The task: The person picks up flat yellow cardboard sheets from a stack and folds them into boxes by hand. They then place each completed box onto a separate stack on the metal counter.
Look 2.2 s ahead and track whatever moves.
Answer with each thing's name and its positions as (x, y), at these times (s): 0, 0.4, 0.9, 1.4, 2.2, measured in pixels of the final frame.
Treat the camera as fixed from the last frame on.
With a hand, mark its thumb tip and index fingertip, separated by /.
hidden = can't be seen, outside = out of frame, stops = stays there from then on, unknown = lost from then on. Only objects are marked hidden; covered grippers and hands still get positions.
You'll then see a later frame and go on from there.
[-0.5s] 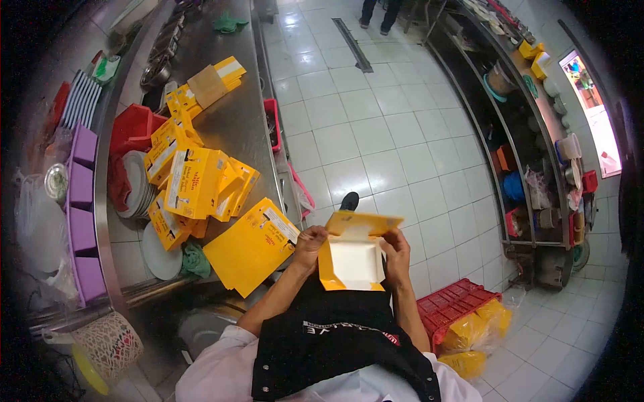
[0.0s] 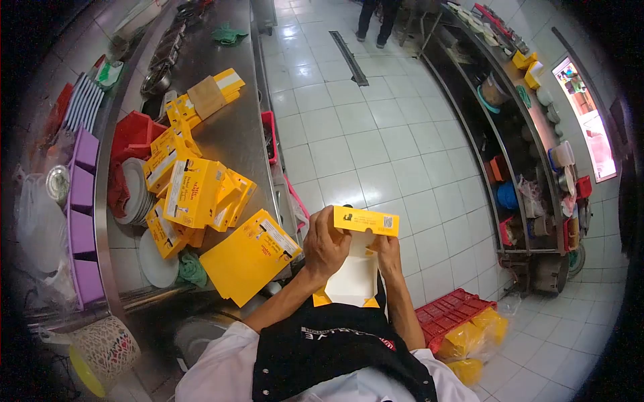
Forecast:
yellow cardboard box: (355, 256) (359, 266) (357, 254) (344, 246) (338, 234)
left hand: (347, 228)/(331, 205) (332, 265)/(336, 234) (336, 255)/(327, 220) (328, 223)/(327, 213) (340, 265)/(319, 216)
right hand: (377, 229)/(371, 229) (396, 255)/(387, 242) (374, 272)/(382, 255) (353, 278)/(367, 248) (349, 272)/(361, 242)

